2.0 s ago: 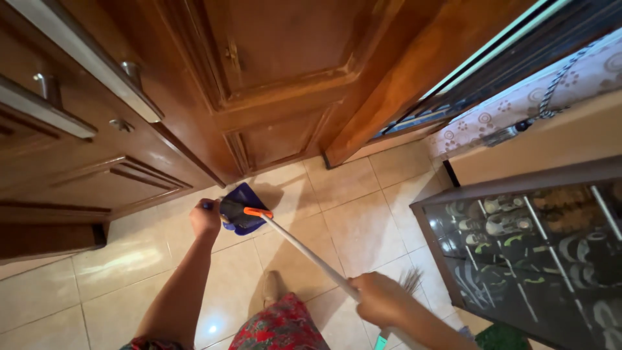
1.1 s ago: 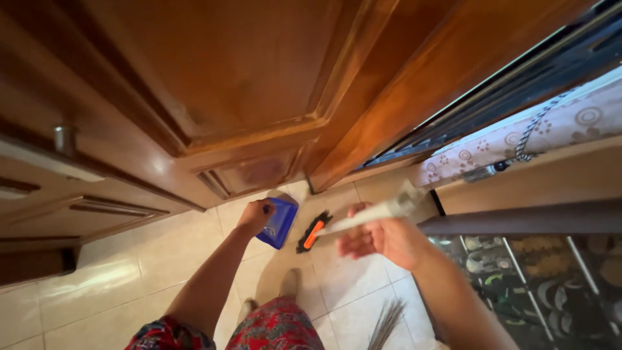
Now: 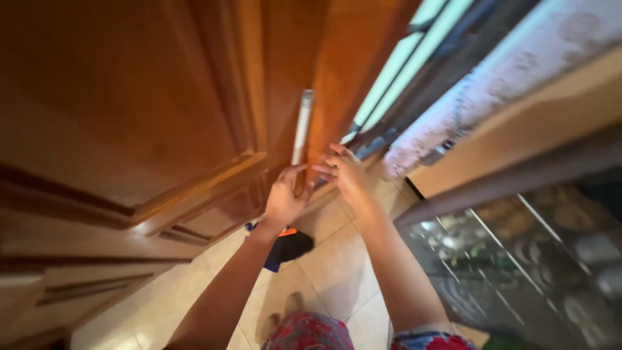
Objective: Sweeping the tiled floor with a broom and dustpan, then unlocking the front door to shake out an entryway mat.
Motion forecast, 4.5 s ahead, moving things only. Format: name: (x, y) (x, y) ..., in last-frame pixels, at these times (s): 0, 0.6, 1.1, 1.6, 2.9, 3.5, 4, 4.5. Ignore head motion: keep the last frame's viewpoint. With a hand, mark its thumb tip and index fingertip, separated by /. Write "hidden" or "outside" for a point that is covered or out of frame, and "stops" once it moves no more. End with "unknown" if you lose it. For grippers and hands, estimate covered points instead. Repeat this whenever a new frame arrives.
long black broom with orange collar: (296, 160) (293, 195) stops
keys with tan keychain: hidden outside outside outside (288, 325) outside (47, 301) (47, 300)
left hand: (314, 186)/(305, 164) (536, 230)/(543, 219) outside outside (250, 325)/(248, 314) outside outside outside
right hand: (332, 158)/(331, 146) outside outside outside (320, 266)/(313, 249) outside (55, 297)/(70, 293) (56, 290)/(70, 290)

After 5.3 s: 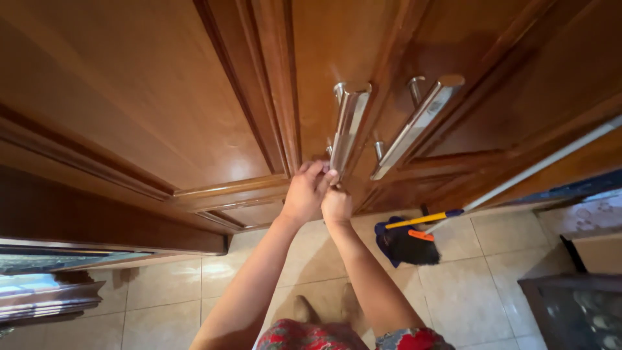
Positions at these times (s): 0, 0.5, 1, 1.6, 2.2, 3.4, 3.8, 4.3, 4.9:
keys with tan keychain: (335, 187) (332, 192) hidden hidden hidden (318, 212) (320, 211) hidden hidden
left hand: (335, 175)/(330, 169) (332, 174)/(329, 167) (354, 168)/(345, 155) (357, 151)/(344, 167) (360, 155)/(343, 174) (362, 151)/(345, 171) (360, 148)/(345, 167) (358, 153)/(342, 172) (362, 148)/(352, 154)
right hand: (327, 185)/(329, 180) (330, 183)/(326, 190) (333, 184)/(322, 184) (324, 181)/(321, 185) (332, 185)/(326, 193) (329, 187)/(332, 194) (327, 184)/(330, 191) (322, 191)/(324, 191) (389, 187)/(388, 206)

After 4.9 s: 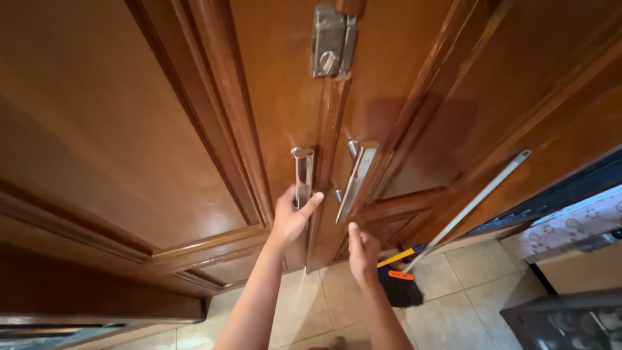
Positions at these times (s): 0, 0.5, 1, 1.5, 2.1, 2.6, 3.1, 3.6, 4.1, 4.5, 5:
keys with tan keychain: hidden hidden hidden hidden (345, 261) (365, 269) (423, 313) outside outside outside outside
wooden door leaf with steel handle: (180, 190) (180, 190) (171, 185) (174, 186) (156, 158) (152, 165) (176, 201) (176, 201) hidden hidden hidden
metal door latch knob: (329, 62) (323, 62) (319, 60) (317, 50) hidden hidden hidden hidden hidden hidden hidden
left hand: (322, 195)/(315, 201) (338, 62)/(310, 81) (331, 55)/(319, 83) (332, 79)/(316, 110) (218, 166)/(174, 148) (213, 169)/(187, 151) (350, 236)/(338, 233) outside outside outside outside
right hand: (352, 227)/(354, 244) (296, 218)/(314, 217) (285, 208)/(305, 214) (287, 205)/(298, 194) (334, 257)/(339, 253) (355, 265)/(358, 260) (420, 284)/(422, 279) outside outside outside outside

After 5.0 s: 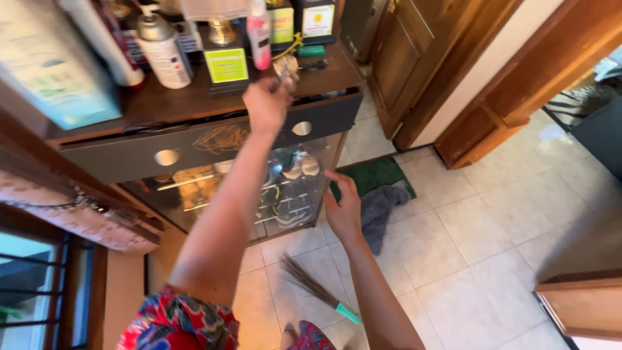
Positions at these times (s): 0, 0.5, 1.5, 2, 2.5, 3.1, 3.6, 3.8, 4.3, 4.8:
stick hand broom with green handle: (317, 289) (317, 289) (317, 289) (317, 289) (317, 282) (312, 291) (377, 258) (408, 241) (413, 188) (381, 166)
left hand: (289, 77)/(288, 88) (276, 74)/(277, 63) (354, 280)/(347, 271) (345, 292)/(340, 284) (338, 298)/(334, 292) (338, 296)/(335, 292) (367, 276)/(363, 272) (375, 261)/(369, 256) (369, 231)/(357, 234) (366, 211)/(355, 211)
right hand: (330, 193)/(327, 171) (359, 226)/(356, 212) (383, 281)/(380, 277) (364, 302)/(362, 297) (348, 306)/(349, 299) (351, 315)/(350, 309) (407, 300)/(408, 293) (423, 285)/(429, 279) (419, 226)/(425, 226) (388, 202)/(392, 201)

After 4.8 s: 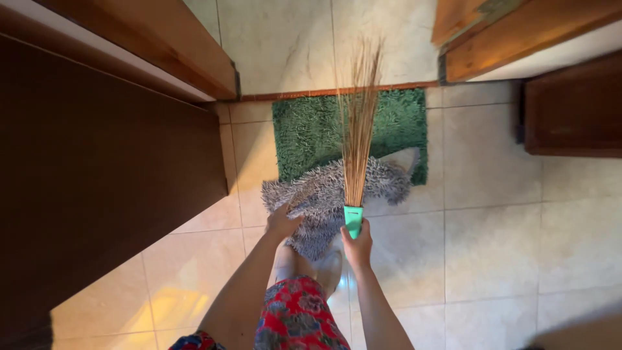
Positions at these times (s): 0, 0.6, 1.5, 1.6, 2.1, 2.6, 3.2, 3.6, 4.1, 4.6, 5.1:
stick hand broom with green handle: (357, 151) (375, 128) (382, 120) (381, 119) (377, 116) (374, 117) (479, 160) (507, 349) outside outside outside
green shaggy mat: (330, 131) (330, 131) (309, 137) (309, 138) (304, 136) (304, 139) (293, 164) (276, 241) outside outside outside
gray shaggy mat: (326, 196) (326, 196) (313, 202) (312, 202) (318, 191) (311, 198) (301, 269) outside outside outside outside
left hand: (304, 217)/(290, 203) (297, 197)/(269, 178) (263, 205)/(258, 201) (262, 206)/(257, 203) (287, 214)/(272, 199) (276, 204)/(272, 200) (252, 253)/(247, 240) (243, 327)/(236, 309) outside outside outside
right hand: (342, 227)/(353, 220) (378, 187)/(395, 176) (375, 178)/(395, 171) (373, 177)/(396, 160) (361, 176)/(367, 174) (347, 186)/(356, 187) (372, 257)/(388, 259) (379, 349)/(395, 344) outside outside outside

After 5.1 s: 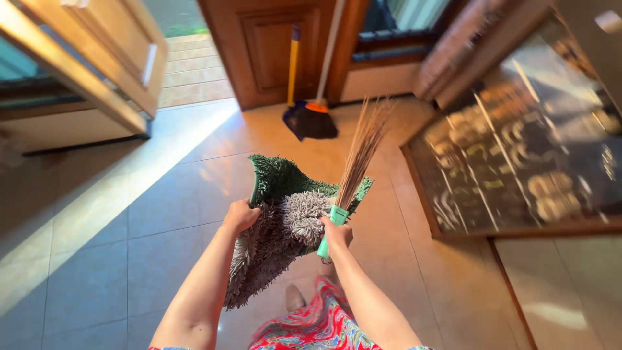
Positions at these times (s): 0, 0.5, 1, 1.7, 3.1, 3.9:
stick hand broom with green handle: (354, 170) (243, 111) (172, 63) outside outside outside
green shaggy mat: (287, 180) (214, 139) (172, 102) (132, 32) outside outside
gray shaggy mat: (277, 235) (234, 191) (207, 143) (153, 78) outside outside
left hand: (257, 209)/(256, 202) (211, 170)/(209, 168) (180, 132)/(178, 133) (136, 57)/(137, 58) outside outside
right hand: (321, 218)/(327, 227) (254, 158)/(265, 155) (209, 105)/(218, 102) (160, 42)/(174, 43) outside outside

